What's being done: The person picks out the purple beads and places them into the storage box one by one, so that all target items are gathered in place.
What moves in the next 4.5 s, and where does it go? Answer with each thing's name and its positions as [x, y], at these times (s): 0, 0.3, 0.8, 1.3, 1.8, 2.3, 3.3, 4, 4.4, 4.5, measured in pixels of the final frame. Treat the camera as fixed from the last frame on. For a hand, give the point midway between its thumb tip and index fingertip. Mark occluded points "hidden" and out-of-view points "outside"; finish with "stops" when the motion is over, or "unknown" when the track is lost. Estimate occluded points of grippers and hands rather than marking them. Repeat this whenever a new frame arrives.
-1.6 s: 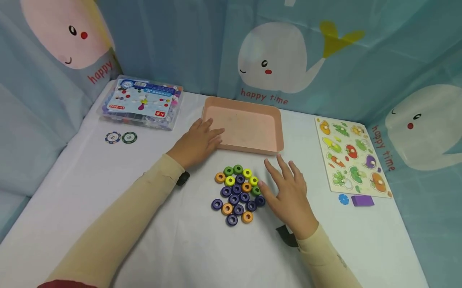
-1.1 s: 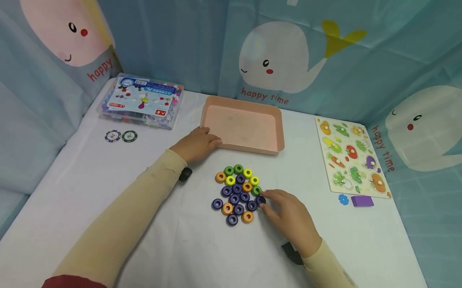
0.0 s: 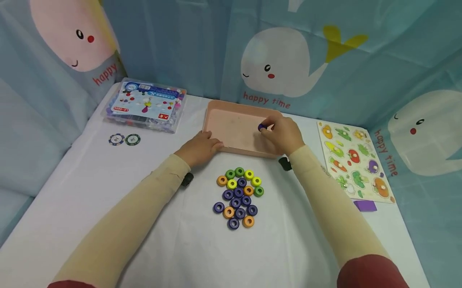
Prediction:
purple ring bead: [252, 210] [252, 210] [252, 210] [255, 211] [253, 210] [267, 173] [263, 142] stops
right hand: [258, 130] [253, 131] [256, 173] [256, 221] [245, 217] [257, 176] [243, 173] [238, 186] stops

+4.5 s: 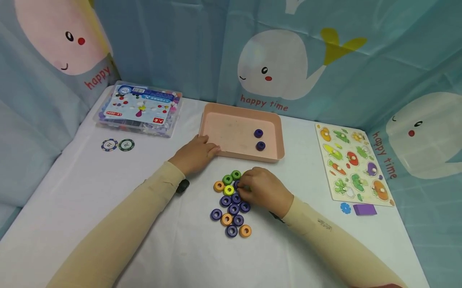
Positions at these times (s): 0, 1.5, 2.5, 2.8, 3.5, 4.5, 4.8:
purple ring bead: [237, 185] [247, 140] stops
purple ring bead: [245, 206] [244, 206] [256, 142] [255, 137] stops
purple ring bead: [236, 198] [236, 198] [236, 198] [236, 198] [236, 198] [236, 197] [245, 152]
right hand: [234, 190] [242, 216] [253, 146] [252, 139] [248, 150] [236, 204] [243, 159]

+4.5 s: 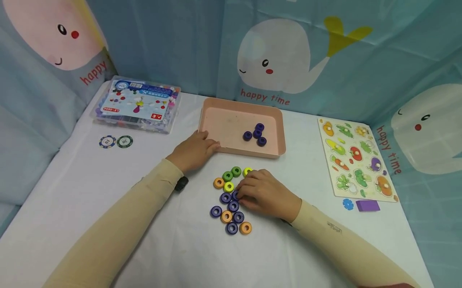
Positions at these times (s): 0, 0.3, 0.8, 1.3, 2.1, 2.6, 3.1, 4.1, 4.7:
purple ring bead: [236, 195] [245, 149] [246, 121] stops
purple ring bead: [225, 198] [225, 198] [225, 198] [225, 198] [227, 199] [232, 198] [239, 124] stops
right hand: [236, 202] [243, 157] [243, 124] [231, 186] [228, 202] [231, 204] [236, 132] [234, 210] [231, 212]

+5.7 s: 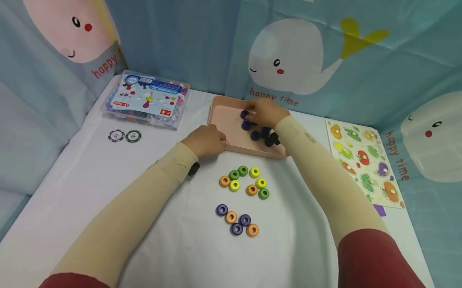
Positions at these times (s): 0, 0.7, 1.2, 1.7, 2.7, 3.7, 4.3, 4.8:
purple ring bead: [222, 210] [222, 211] [220, 209] [262, 130] [260, 126] stops
purple ring bead: [245, 220] [245, 220] [245, 220] [245, 220] [245, 220] [243, 216] [251, 154] [238, 123]
right hand: [241, 113] [217, 216] [215, 213] [257, 136] [247, 159] [242, 223] [248, 160] [235, 122]

